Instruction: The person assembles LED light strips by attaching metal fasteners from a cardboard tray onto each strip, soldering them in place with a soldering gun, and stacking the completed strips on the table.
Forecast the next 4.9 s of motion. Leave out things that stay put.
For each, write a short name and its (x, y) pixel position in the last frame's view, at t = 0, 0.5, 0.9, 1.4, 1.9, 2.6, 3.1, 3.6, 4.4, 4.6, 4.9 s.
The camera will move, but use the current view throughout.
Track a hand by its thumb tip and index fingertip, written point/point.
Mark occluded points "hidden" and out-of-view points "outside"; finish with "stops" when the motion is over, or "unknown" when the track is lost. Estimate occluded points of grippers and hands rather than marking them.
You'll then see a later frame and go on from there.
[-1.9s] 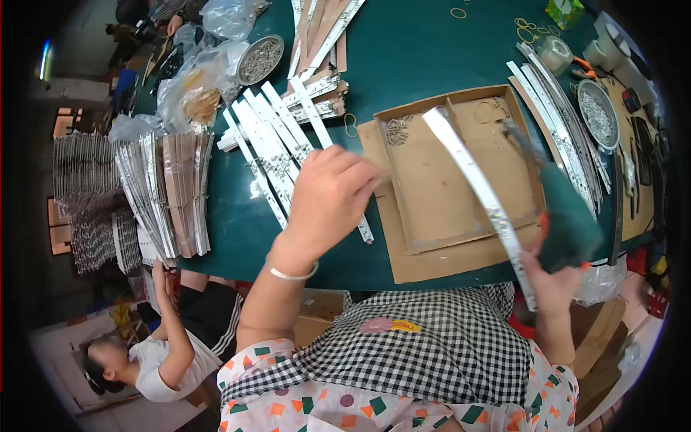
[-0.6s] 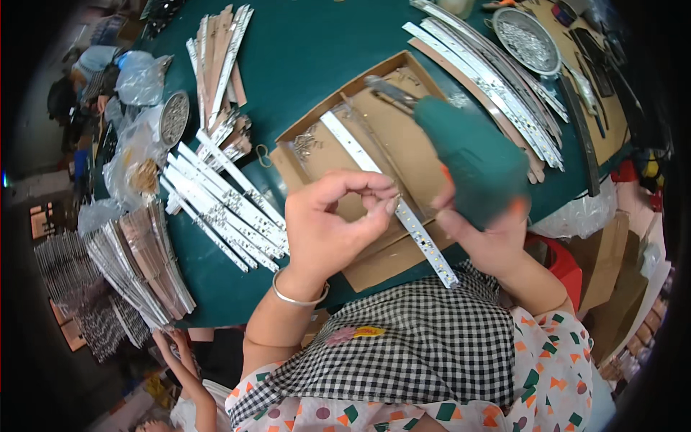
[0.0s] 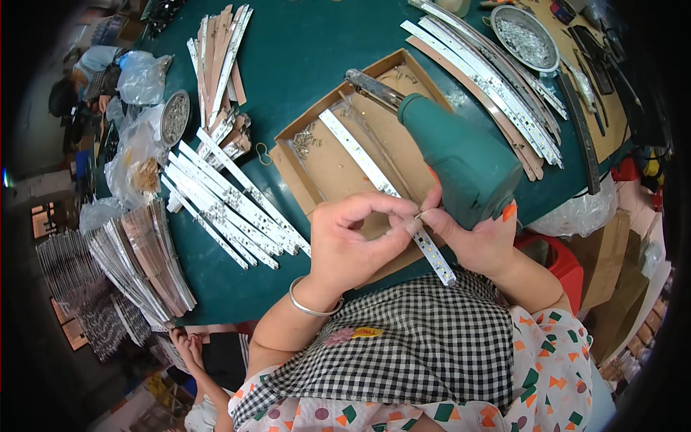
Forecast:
green soldering gun: (451, 149) (452, 158) (498, 161) (514, 177) (510, 203) (515, 203) (551, 169) (564, 102) (596, 103) (560, 139) (494, 180)
white LED strip: (389, 191) (389, 191) (389, 191) (389, 191) (389, 191) (389, 191) (389, 191) (386, 198) (219, 207) hidden hidden
white LED strip: hidden hidden hidden hidden hidden hidden hidden hidden (505, 77) (438, 144) (397, 193)
small metal fastener: (419, 215) (394, 199) (378, 190) (382, 191) (383, 188) (384, 190) (381, 192) (371, 196) hidden hidden hidden
left hand: (413, 228)/(410, 207) (376, 207)/(374, 204) (373, 193)/(374, 188) (371, 195)/(374, 194) (372, 196)/(374, 194) (371, 197)/(375, 196) (372, 198)/(373, 191) (413, 268)/(429, 248) (262, 239)/(274, 226) (293, 194)/(297, 179) (319, 146)/(317, 144)
right hand: (423, 216)/(431, 198) (431, 226)/(435, 186) (473, 231)/(484, 176) (491, 247)/(493, 215) (502, 264)/(510, 215) (504, 272)/(507, 222) (531, 245)/(532, 177) (541, 150)/(557, 123) (559, 158)/(578, 118) (516, 222)/(536, 158) (461, 250)/(469, 206)

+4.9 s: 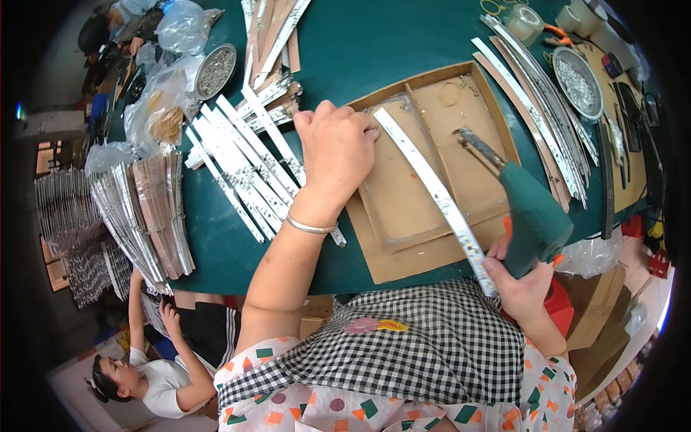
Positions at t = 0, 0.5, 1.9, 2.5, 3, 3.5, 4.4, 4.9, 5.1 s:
green soldering gun: (529, 205) (529, 199) (537, 180) (548, 197) (545, 213) (533, 233) (537, 227) (605, 195) (623, 189)
left hand: (369, 132)/(367, 130) (373, 128)/(371, 128) (411, 195)/(414, 188) (412, 195)/(416, 192) (416, 196)/(422, 192) (415, 197)/(419, 195) (414, 198)/(420, 195) (415, 196)/(420, 191) (408, 203)/(411, 186)
right hand: (485, 264)/(501, 224) (490, 256)/(501, 228) (503, 237)/(518, 198) (516, 251)/(529, 217) (509, 276)/(527, 221) (517, 288)/(529, 245) (522, 277)/(527, 254) (570, 255)/(579, 195) (582, 240)/(597, 187)

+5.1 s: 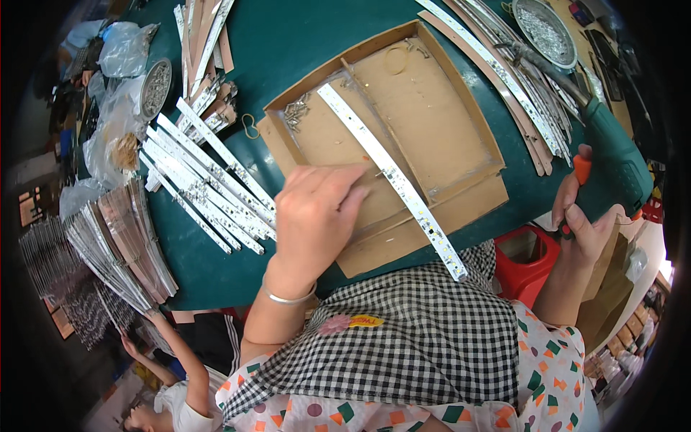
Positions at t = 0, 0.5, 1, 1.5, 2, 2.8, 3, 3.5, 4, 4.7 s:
green soldering gun: (611, 144) (552, 92) (568, 99) (553, 168) (506, 186) (528, 158) (504, 135) (496, 129) (506, 142) (508, 197)
white LED strip: (396, 177) (373, 188) (194, 199) hidden hidden hidden hidden hidden hidden hidden
white LED strip: hidden hidden hidden (400, 165) (386, 180) stops
small metal fastener: (379, 174) (354, 185) hidden hidden hidden hidden hidden hidden hidden hidden
small metal fastener: hidden hidden hidden hidden hidden (348, 142) (386, 188) (370, 178) stops
left hand: (361, 190)/(359, 173) (411, 277)/(436, 255) (244, 229)/(252, 216) (272, 185)/(275, 170) (303, 114)/(305, 114) (335, 154)/(340, 145) (383, 191)/(373, 178) (356, 179)/(353, 173) (362, 178)/(363, 173) (362, 182)/(366, 180)
right hand: (569, 207)/(579, 142) (544, 130)/(568, 98) (553, 141)/(565, 121) (490, 231)/(516, 164) (462, 240)/(472, 197) (479, 214)/(492, 200) (451, 212)/(463, 162) (453, 203)/(462, 169) (467, 213)/(475, 179) (498, 265)/(504, 212)

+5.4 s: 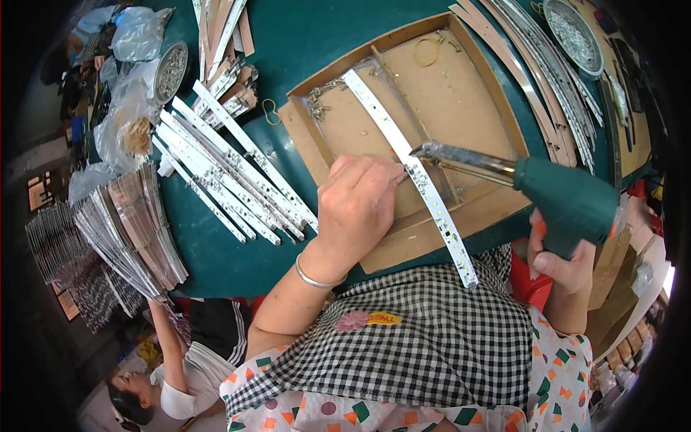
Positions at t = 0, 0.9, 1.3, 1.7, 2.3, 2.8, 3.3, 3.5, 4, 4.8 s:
green soldering gun: (553, 192) (581, 167) (658, 178) (568, 115) (559, 100) (561, 105) (561, 151) (558, 138) (556, 131) (589, 210)
white LED strip: (419, 175) (419, 175) (419, 175) (401, 169) (235, 164) hidden hidden hidden hidden hidden
white LED strip: hidden hidden hidden hidden hidden hidden (473, 138) (481, 128) (477, 136) (475, 187)
white LED strip: hidden hidden hidden hidden hidden hidden (483, 136) (498, 117) (498, 123) (483, 129)
small metal fastener: (405, 171) (404, 172) (402, 168) (385, 174) hidden hidden hidden hidden hidden hidden
left hand: (392, 173)/(396, 172) (394, 175)/(397, 171) (414, 232)/(430, 211) (423, 282)/(445, 258) (260, 205)/(274, 189) (373, 78)/(362, 68) (368, 77)/(360, 74) (368, 75)/(361, 65) (366, 83)/(357, 83) (387, 182)/(377, 167)
right hand: (532, 264)/(535, 215) (559, 247)/(559, 173) (600, 213)/(621, 156) (556, 143)/(581, 114) (559, 140)/(575, 103) (556, 141)/(578, 109) (516, 208)/(531, 172) (519, 191)/(531, 178) (514, 192)/(532, 156) (506, 237)/(537, 180)

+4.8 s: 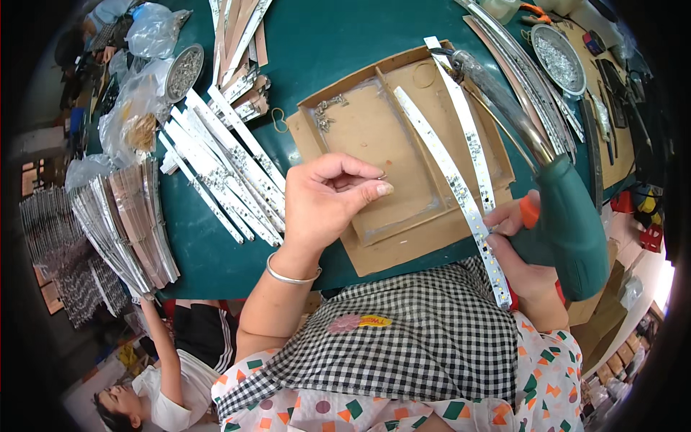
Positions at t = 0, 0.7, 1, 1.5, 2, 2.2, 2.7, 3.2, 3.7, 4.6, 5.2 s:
green soldering gun: (566, 211) (515, 189) (554, 184) (568, 199) (535, 218) (525, 217) (527, 221) (635, 182) (534, 171) (532, 198) (518, 201)
white LED strip: (461, 193) (420, 190) (420, 190) (420, 190) (420, 190) (420, 190) (420, 190) (420, 190) (416, 188) (236, 175) hidden
white LED strip: (472, 140) (472, 140) (472, 140) (472, 140) (472, 140) (472, 140) (472, 140) (472, 140) (461, 142) (419, 182) (411, 183)
small metal fastener: (383, 177) (400, 182) (407, 186) (408, 184) (408, 183) (408, 182) (409, 185) (405, 186) (401, 188) hidden hidden
left hand: (383, 188)/(375, 174) (392, 186)/(391, 179) (400, 187)/(402, 181) (397, 195)/(405, 191) (397, 194)/(401, 188) (397, 196)/(402, 190) (396, 197)/(403, 191) (398, 195)/(407, 188) (431, 268)/(441, 250) (238, 213)/(247, 202) (325, 124)/(330, 125)
right hand: (490, 241)/(516, 184) (464, 236)/(473, 218) (502, 238)/(526, 180) (521, 249)/(549, 189) (513, 277)/(530, 227) (513, 269)/(523, 237) (508, 276)/(522, 235) (600, 228)/(629, 178) (508, 207)/(524, 187) (474, 247)/(489, 198) (464, 246)/(478, 229)

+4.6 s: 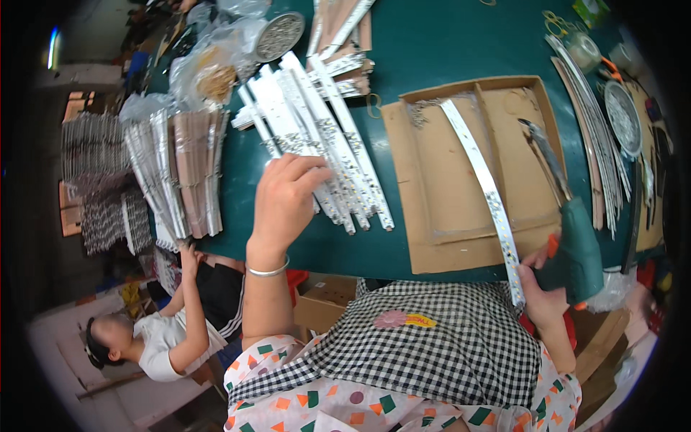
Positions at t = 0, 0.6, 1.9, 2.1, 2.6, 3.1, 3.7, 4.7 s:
green soldering gun: (578, 240) (566, 239) (545, 195) (568, 199) (574, 211) (579, 247) (572, 247) (650, 225)
small metal fastener: hidden hidden (501, 234) (475, 193) (475, 192) (476, 193) (474, 193) (480, 186)
left hand: (310, 183)/(324, 175) (416, 122)/(420, 124) (490, 233)/(494, 227) (463, 193)/(467, 186) (462, 192)/(468, 186) (466, 192)/(469, 189) (464, 190)/(468, 188) (471, 224)/(482, 210)
right hand: (517, 273)/(542, 230) (511, 269)/(527, 256) (508, 238)/(519, 219) (525, 241)/(543, 207) (531, 251)/(544, 233) (548, 296)/(563, 253) (546, 294)/(556, 265) (606, 258)/(629, 214)

